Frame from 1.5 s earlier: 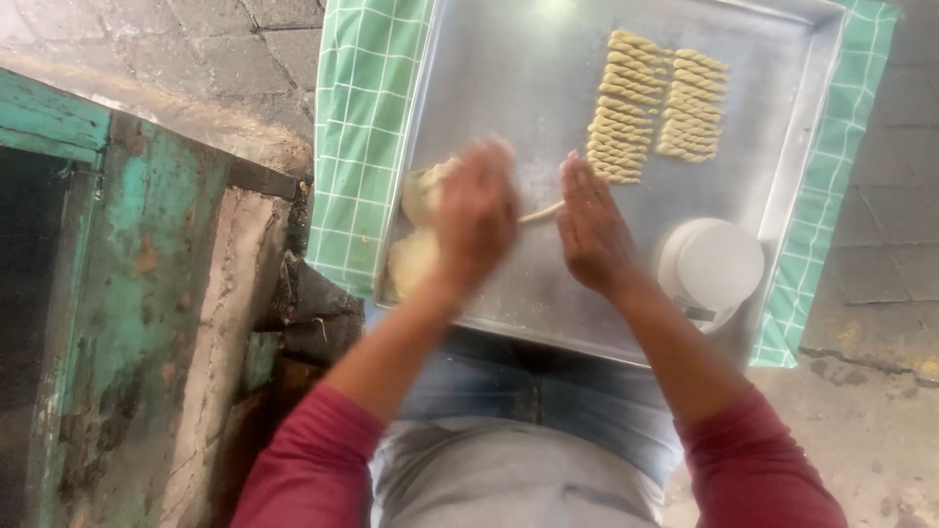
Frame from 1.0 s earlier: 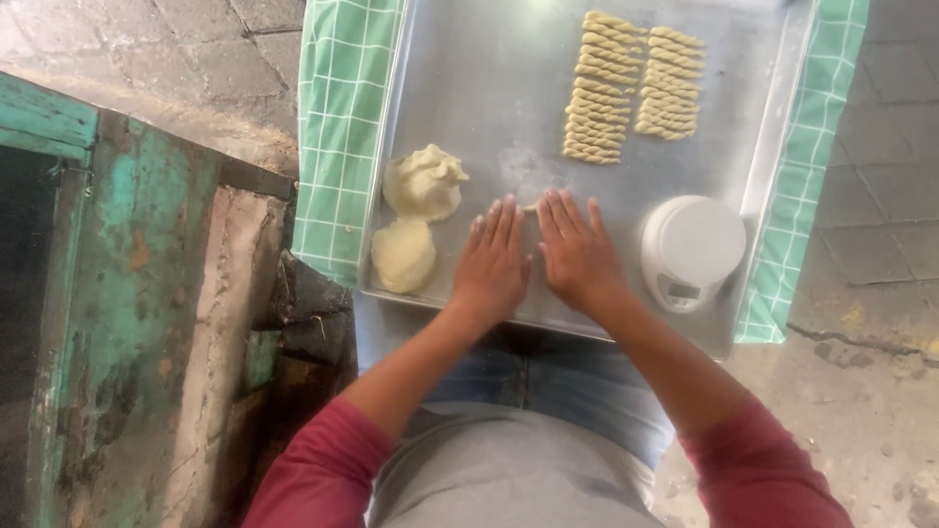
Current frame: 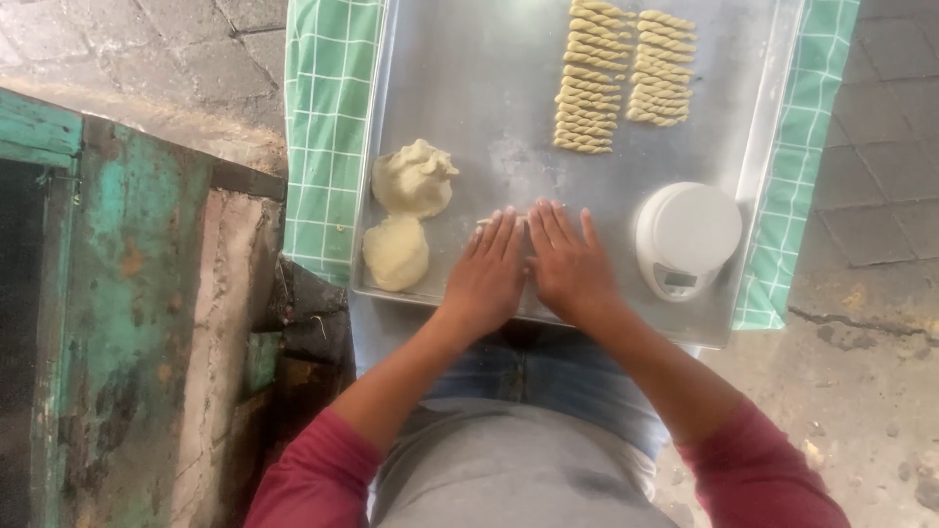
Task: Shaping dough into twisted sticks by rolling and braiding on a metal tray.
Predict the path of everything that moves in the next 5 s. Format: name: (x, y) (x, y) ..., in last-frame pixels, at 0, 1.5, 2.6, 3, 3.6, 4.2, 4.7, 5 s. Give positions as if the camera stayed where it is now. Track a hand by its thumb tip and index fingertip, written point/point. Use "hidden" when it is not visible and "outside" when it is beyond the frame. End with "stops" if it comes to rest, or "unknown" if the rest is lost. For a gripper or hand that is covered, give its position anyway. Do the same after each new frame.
thin dough strand: (525, 220) (528, 238) (546, 235) (550, 230) (554, 225) (534, 217) (537, 222) (539, 213)
left hand: (525, 270)/(519, 226) (531, 284)/(516, 242) (533, 286)/(527, 239) (543, 273)/(543, 228) (544, 249)/(545, 207) (524, 262)/(521, 217) (522, 270)/(519, 224) (522, 250)/(518, 204)
right hand: (528, 257)/(529, 216) (531, 273)/(539, 228) (563, 262)/(566, 224) (561, 267)/(559, 227) (561, 250)/(570, 209) (537, 259)/(545, 212) (540, 267)/(556, 222) (540, 241)/(559, 197)

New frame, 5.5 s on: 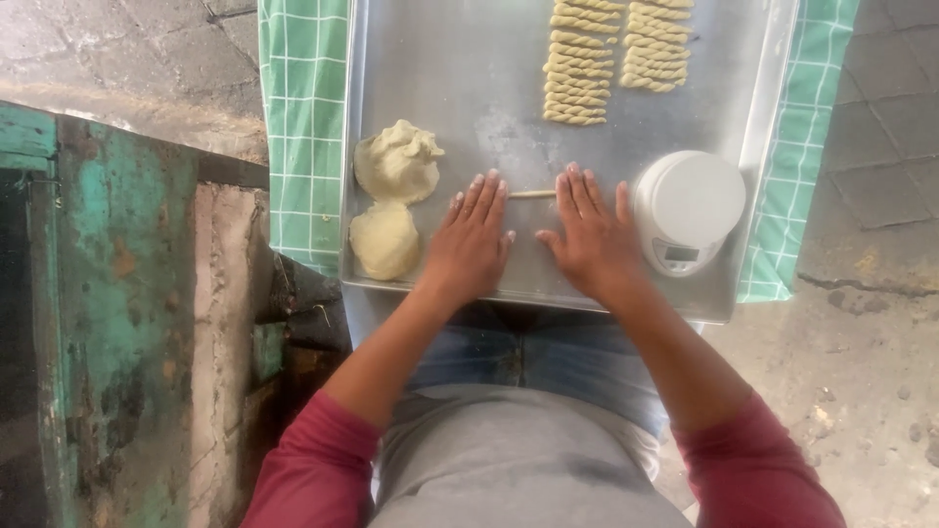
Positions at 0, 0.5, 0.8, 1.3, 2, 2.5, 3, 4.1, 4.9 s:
thin dough strand: (531, 194) (535, 199) (541, 208) (541, 199) (548, 217) (551, 217) (537, 216) (542, 212) (534, 202)
left hand: (512, 237)/(502, 190) (508, 242)/(501, 194) (525, 252)/(523, 202) (534, 235)/(537, 190) (532, 267)/(531, 220) (527, 269)/(518, 221) (519, 265)/(513, 216) (520, 249)/(509, 203) (517, 263)/(508, 214)
right hand: (539, 229)/(560, 180) (545, 242)/(570, 190) (543, 244)/(562, 193) (543, 225)/(547, 180) (557, 258)/(567, 214) (564, 255)/(585, 212) (540, 255)/(554, 208) (556, 231)/(576, 187) (528, 230)/(548, 183)

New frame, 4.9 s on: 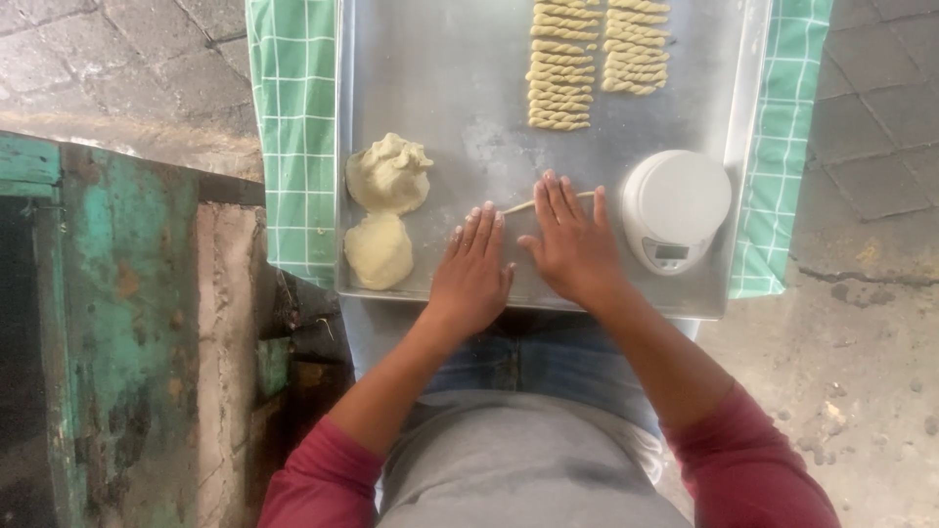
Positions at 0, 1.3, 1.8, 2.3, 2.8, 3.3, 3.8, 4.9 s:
thin dough strand: (524, 207) (532, 215) (527, 212) (529, 224) (539, 232) (532, 241) (524, 246) (528, 238)
left hand: (510, 268)/(499, 220) (471, 240)/(471, 217) (482, 241)/(484, 238) (514, 259)/(524, 254) (534, 219)/(541, 213) (524, 219)/(532, 218) (502, 252)/(505, 253) (508, 238)/(509, 238)
right hand: (520, 234)/(537, 188) (582, 239)/(591, 209) (569, 234)/(571, 234) (533, 244)/(531, 242) (538, 259)/(533, 247) (544, 252)/(542, 246) (540, 249)/(544, 244) (543, 239)/(547, 236)

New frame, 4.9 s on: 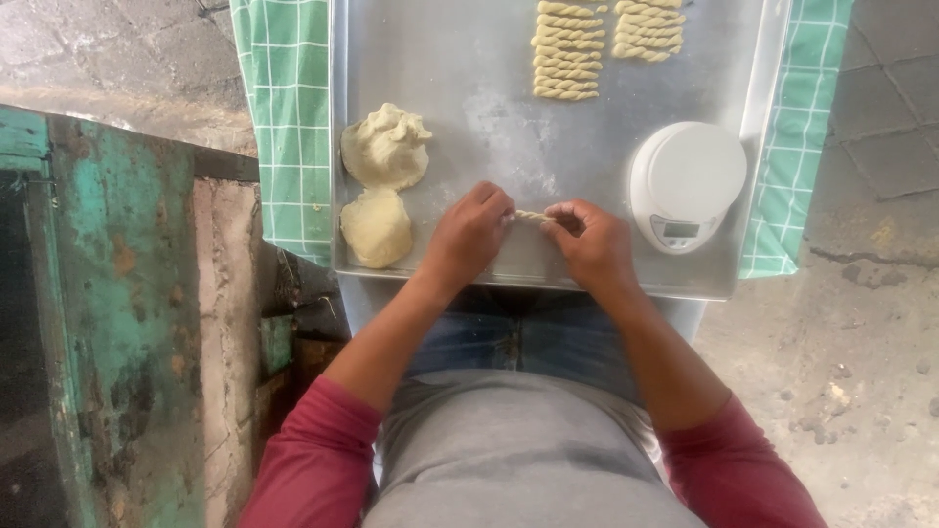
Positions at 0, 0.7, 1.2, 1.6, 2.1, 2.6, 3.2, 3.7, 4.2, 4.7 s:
thin dough strand: (530, 216) (524, 225) (522, 218) (523, 222) (522, 226) (523, 227) (525, 227) (647, 80) (650, 64) (651, 63)
left hand: (508, 216)/(510, 216) (501, 226)/(501, 224) (499, 221)/(498, 221) (499, 223)/(497, 218) (498, 223)/(498, 219) (496, 232)/(496, 227) (496, 227)/(494, 230) (606, 66)/(609, 80) (605, 52)/(612, 65) (608, 52)/(610, 61)
right hand: (545, 216)/(550, 213) (547, 211)/(554, 225) (541, 211)/(561, 226) (545, 210)/(570, 236) (542, 235)/(554, 229) (550, 223)/(555, 221) (546, 215)/(558, 222) (676, 79)/(684, 84) (676, 56)/(684, 57) (692, 55)/(695, 49)

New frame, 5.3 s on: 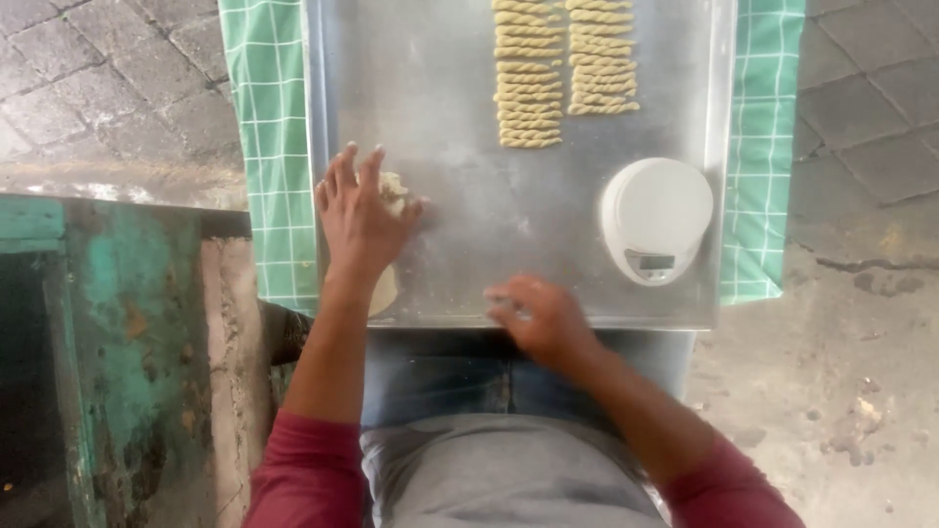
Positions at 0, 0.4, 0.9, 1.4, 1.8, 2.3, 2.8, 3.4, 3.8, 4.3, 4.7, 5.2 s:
small dough piece: hidden hidden hidden (389, 196) (407, 224) (507, 249) (502, 253) (500, 249) (498, 253) (501, 256) (506, 257) (555, 246)
left hand: (417, 205)/(383, 153) (408, 210)/(387, 180) (391, 196)/(386, 182) (395, 190)/(387, 189) (397, 186)/(389, 184) (411, 186)/(371, 137) (500, 261)/(499, 253) (494, 256)/(493, 250) (495, 258)/(497, 255) (494, 258)/(497, 261) (493, 256)/(494, 256) (473, 241)/(474, 236)
right hand: (487, 307)/(492, 296) (468, 312)/(476, 302) (463, 295)/(468, 279) (388, 203)/(395, 185) (410, 228)/(414, 218) (511, 252)/(509, 241) (513, 248)/(516, 243) (504, 253)/(510, 234) (500, 252)/(503, 242) (505, 255)/(511, 243) (508, 258)/(511, 247) (572, 243)/(565, 236)

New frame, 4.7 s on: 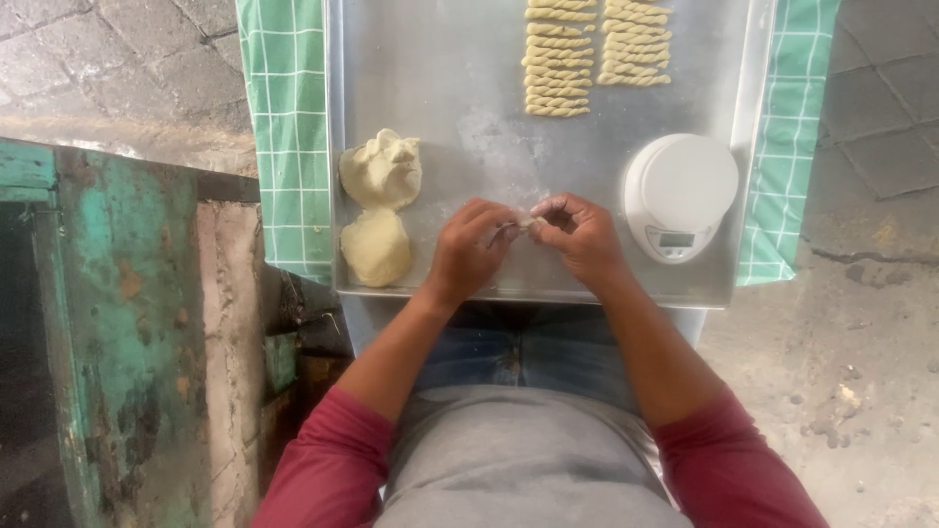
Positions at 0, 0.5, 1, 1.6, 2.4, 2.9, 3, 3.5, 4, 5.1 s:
small dough piece: (533, 223) (586, 212) (686, 184) stops
tiny dough bit: hidden (503, 203) (513, 209) (527, 224) (527, 223) (526, 220) (527, 220) (601, 213) (690, 187) hidden
left hand: (518, 222)/(520, 222) (497, 206)/(498, 200) (507, 213)/(507, 206) (521, 222)/(523, 222) (521, 222)/(524, 216) (525, 226)/(528, 223) (523, 225)/(527, 223) (508, 212)/(511, 206) (515, 217)/(517, 212) (522, 238)/(521, 230)
right hand: (529, 227)/(533, 216) (601, 210)/(593, 204) (689, 183)/(702, 183) (530, 226)/(525, 225) (526, 227)/(527, 218) (529, 224)/(535, 217) (530, 224)/(536, 218) (605, 212)/(604, 208) (696, 187)/(702, 184) (522, 248)/(528, 240)

